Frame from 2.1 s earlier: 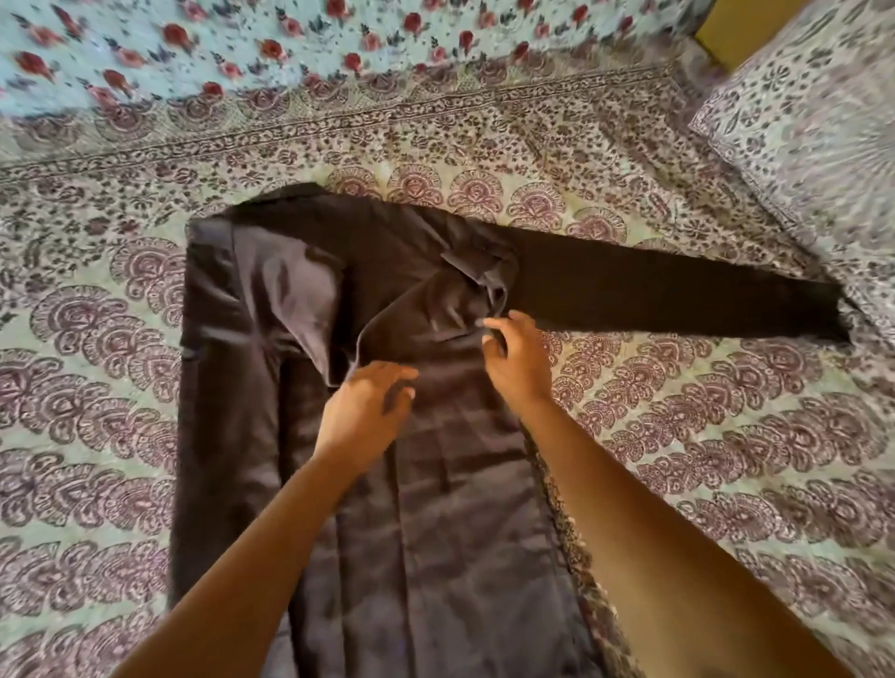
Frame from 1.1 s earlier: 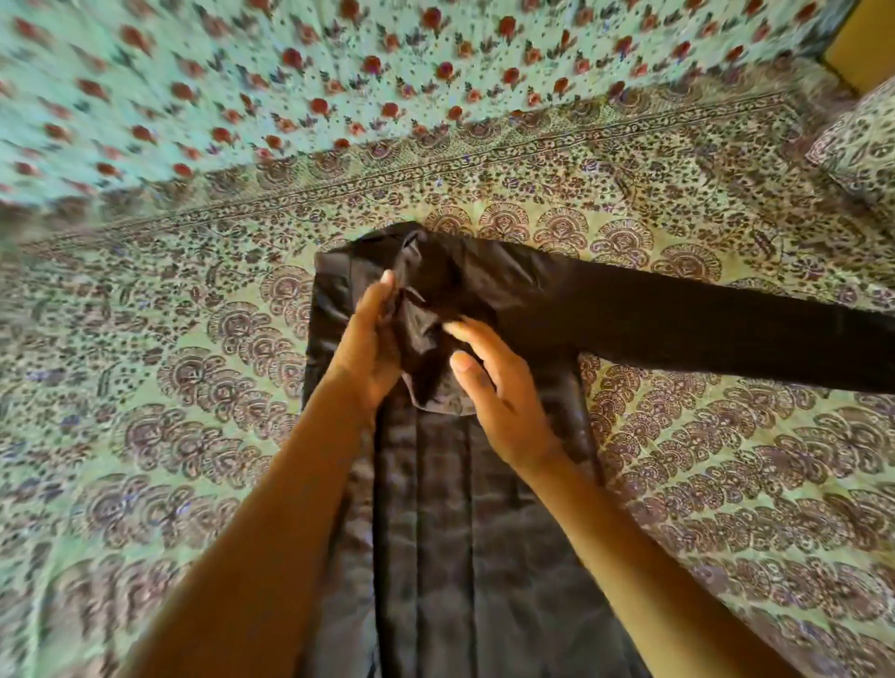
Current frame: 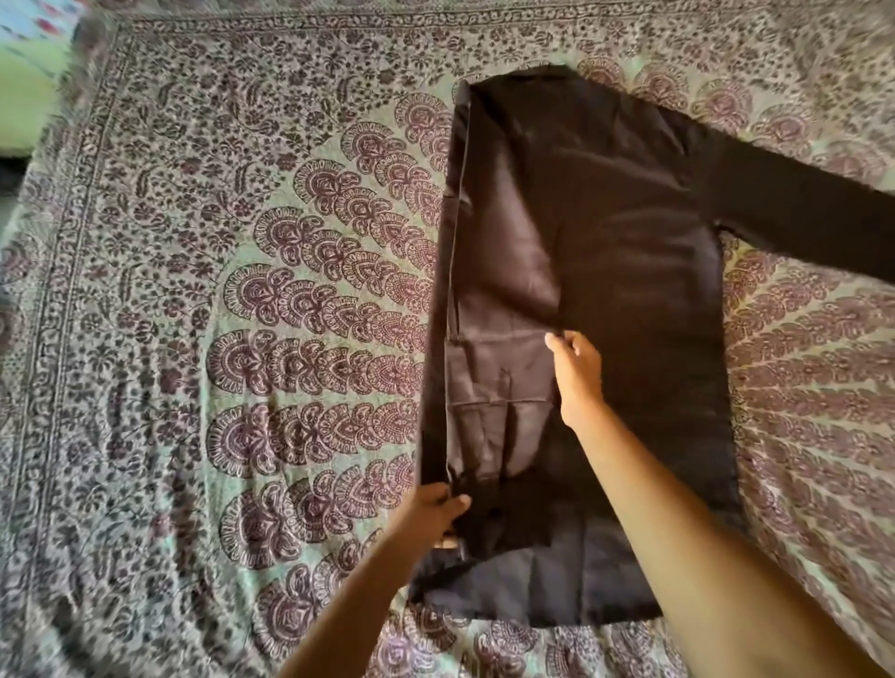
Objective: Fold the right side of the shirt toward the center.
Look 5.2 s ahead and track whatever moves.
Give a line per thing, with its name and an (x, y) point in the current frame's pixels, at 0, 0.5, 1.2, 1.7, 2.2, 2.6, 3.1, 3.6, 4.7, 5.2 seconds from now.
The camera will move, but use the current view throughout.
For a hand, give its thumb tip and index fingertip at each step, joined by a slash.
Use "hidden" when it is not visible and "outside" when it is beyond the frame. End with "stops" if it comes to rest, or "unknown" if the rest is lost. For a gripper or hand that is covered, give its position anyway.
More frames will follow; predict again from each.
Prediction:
dark brown long-sleeved shirt: (587, 308) (590, 312) (578, 326) (579, 318) (576, 306) stops
left hand: (459, 507)/(457, 517) (448, 512)/(430, 515) (475, 290)/(483, 254) (475, 232)/(476, 224) (474, 155)/(469, 125) (480, 118)/(477, 91) (498, 211)/(500, 194) (495, 328)/(516, 302) (480, 541)/(507, 500) (490, 549)/(516, 501)
right hand: (546, 336)/(548, 340) (531, 339)/(533, 365) (551, 215)/(552, 220) (549, 201)/(551, 183) (501, 227)/(519, 192) (501, 229)/(518, 196) (517, 219)/(519, 190) (502, 225)/(496, 195) (501, 297)/(501, 259) (512, 360)/(514, 323)

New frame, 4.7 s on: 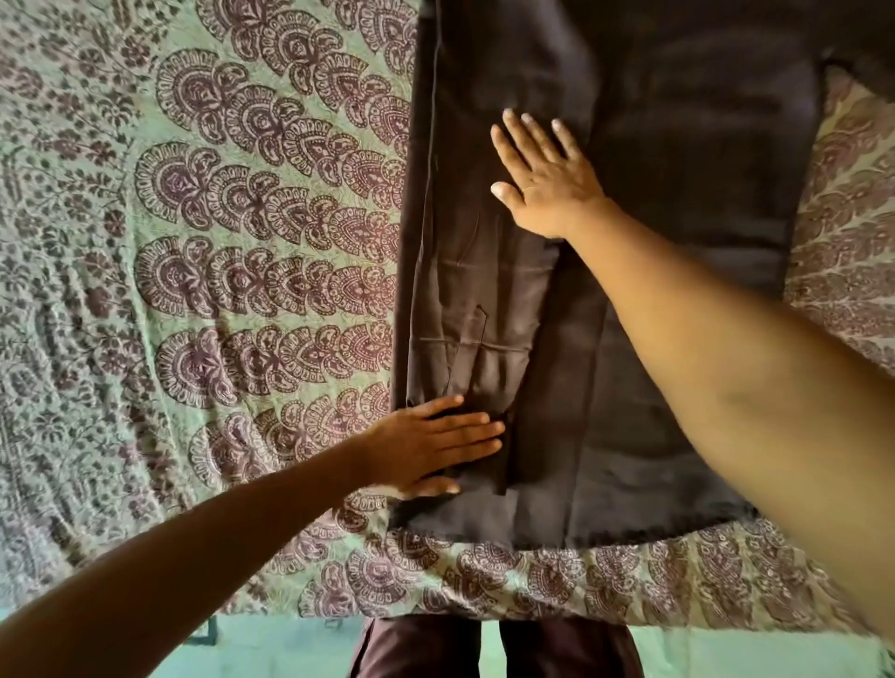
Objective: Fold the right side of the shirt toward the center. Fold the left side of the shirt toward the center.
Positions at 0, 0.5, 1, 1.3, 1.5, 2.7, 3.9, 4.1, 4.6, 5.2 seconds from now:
dark brown long-sleeved shirt: (608, 175) (608, 175) (608, 175) (608, 175) (608, 175) (594, 196) (511, 201) (505, 181) (577, 162) (579, 165)
left hand: (463, 475)/(495, 431) (474, 479)/(505, 431) (478, 415)/(488, 392) (601, 412)/(592, 380) (761, 395)/(733, 348) (713, 412)/(712, 399) (737, 250)/(721, 233) (845, 179)/(832, 160) outside outside
right hand: (497, 184)/(499, 125) (507, 270)/(513, 219) (562, 286)/(578, 235) (753, 345)/(757, 304) (885, 341)/outside (866, 24)/(866, 21) outside outside outside outside

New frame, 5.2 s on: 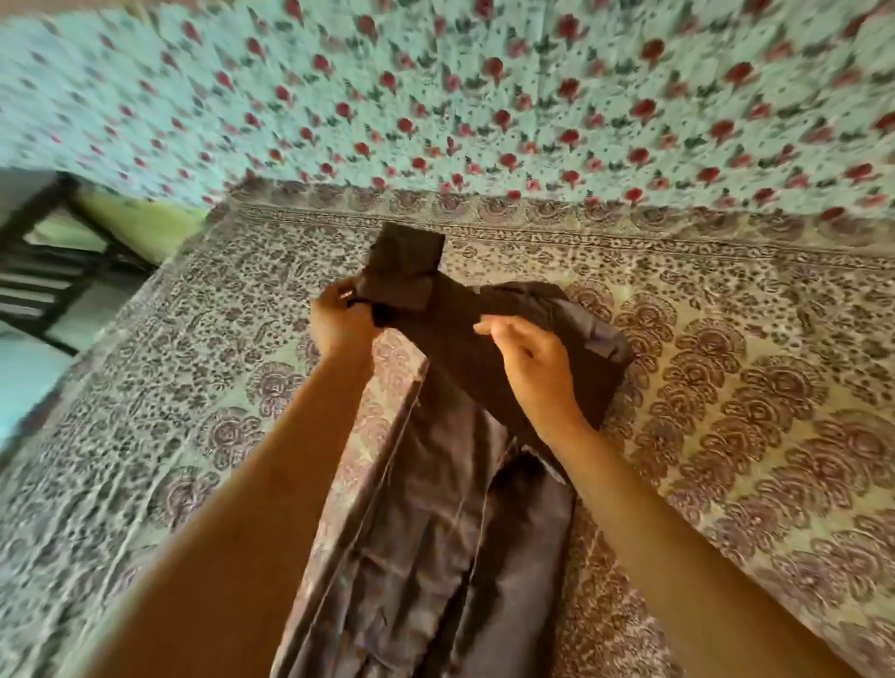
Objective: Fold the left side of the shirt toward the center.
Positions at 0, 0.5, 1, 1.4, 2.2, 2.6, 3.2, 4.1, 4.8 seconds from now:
dark brown long-sleeved shirt: (468, 510) (482, 484) (475, 470) stops
left hand: (362, 309)/(364, 283) (337, 354)/(338, 334) (501, 336)/(498, 313) (500, 334)/(491, 318) (515, 570)/(534, 523) (531, 610)/(562, 575) outside/(458, 673) outside outside
right hand: (492, 322)/(472, 327) (483, 405)/(501, 384) (551, 366)/(566, 336) (543, 363)/(563, 331) (545, 393)/(543, 361) (520, 470)/(518, 432) (504, 603)/(513, 544) (507, 642)/(513, 590) (508, 658)/(519, 590)

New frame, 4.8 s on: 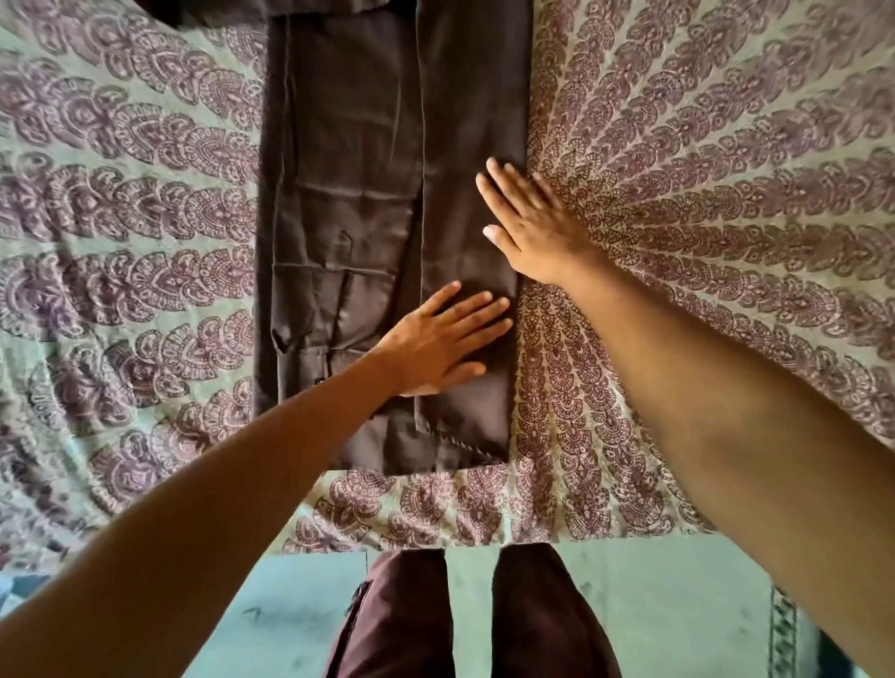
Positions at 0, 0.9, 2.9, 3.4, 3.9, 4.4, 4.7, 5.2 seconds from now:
dark brown long-sleeved shirt: (399, 105) (399, 105) (409, 139) (402, 114) (407, 112) (408, 121) stops
left hand: (477, 361)/(496, 315) (434, 326)/(450, 315) (418, 308)/(431, 321) (376, 327)/(371, 316) (392, 354)/(368, 360) (395, 78)/(411, 58) (392, 46)/outside outside
right hand: (488, 229)/(485, 178) (464, 209)/(474, 174) (472, 134)/(490, 131) (478, 185)/(490, 183) (466, 226)/(486, 237) (427, 138)/(441, 91) (427, 132)/(456, 86) (426, 139)/(456, 85)

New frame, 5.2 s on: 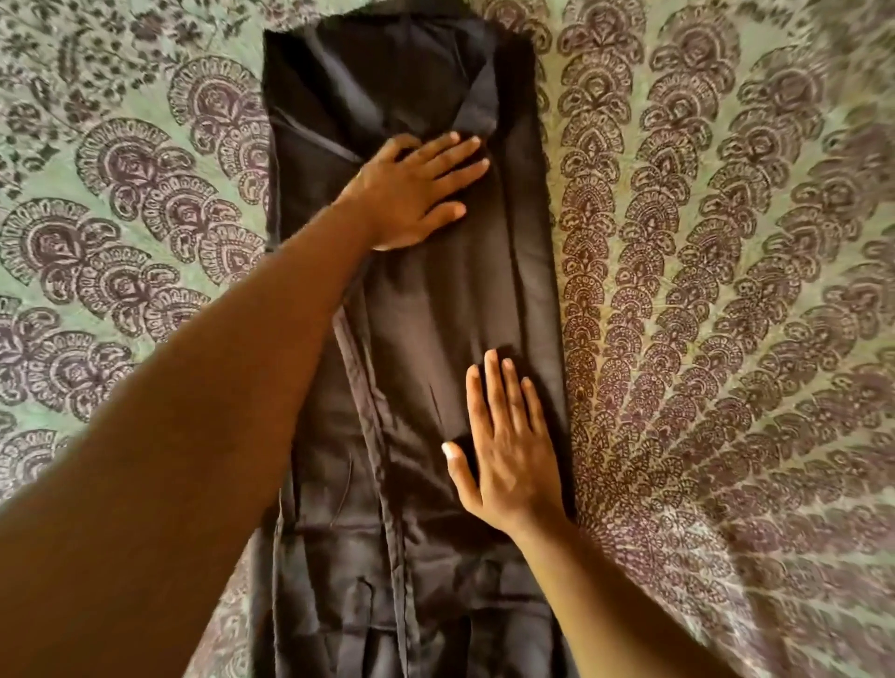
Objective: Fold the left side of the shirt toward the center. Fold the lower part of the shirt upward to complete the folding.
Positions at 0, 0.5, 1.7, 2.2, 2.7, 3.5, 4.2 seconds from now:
left hand: (459, 203)/(477, 159) (491, 175)/(491, 115) (401, 321)/(384, 263) (419, 317)/(403, 264) (474, 444)/(488, 387) (498, 616)/(521, 551) outside
right hand: (450, 438)/(478, 366) (450, 442)/(478, 368) (470, 227)/(479, 194) (486, 166)/(506, 109) (450, 220)/(455, 159) (460, 444)/(432, 380) (565, 646)/(523, 583)

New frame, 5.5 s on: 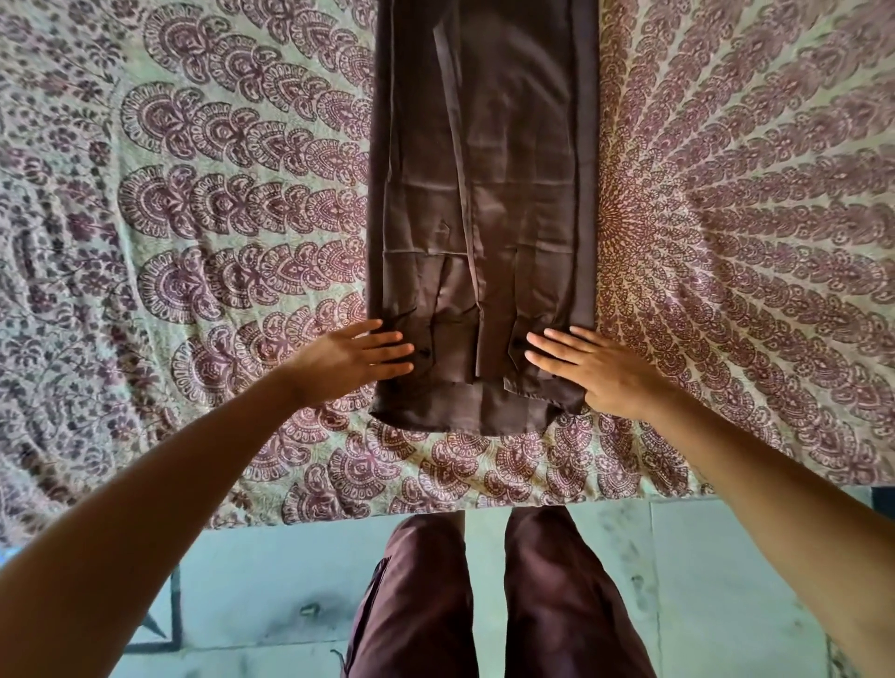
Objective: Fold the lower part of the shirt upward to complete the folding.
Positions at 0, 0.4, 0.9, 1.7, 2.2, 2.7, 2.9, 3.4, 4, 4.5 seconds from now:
dark brown long-sleeved shirt: (482, 133) (488, 82) (485, 65) (487, 50) (489, 33) (489, 33) (489, 33) (487, 39) (497, 26) (497, 104)
left hand: (360, 371)/(408, 362) (388, 166)/(405, 158) (382, 64)/(397, 60) (380, 38)/(343, 41) (401, 58)/(386, 22) (431, 148)/(424, 109) (366, 140)/(370, 98) (376, 185)/(411, 143) (366, 137)/(382, 142) (368, 25)/(372, 42)
right hand: (586, 377)/(525, 349) (593, 193)/(571, 205) (568, 47)/(563, 62) (577, 48)/(601, 48) (514, 82)/(529, 48) (531, 146)/(538, 113) (562, 144)/(560, 109) (628, 187)/(567, 153) (614, 114)/(594, 132) (642, 46)/(626, 72)

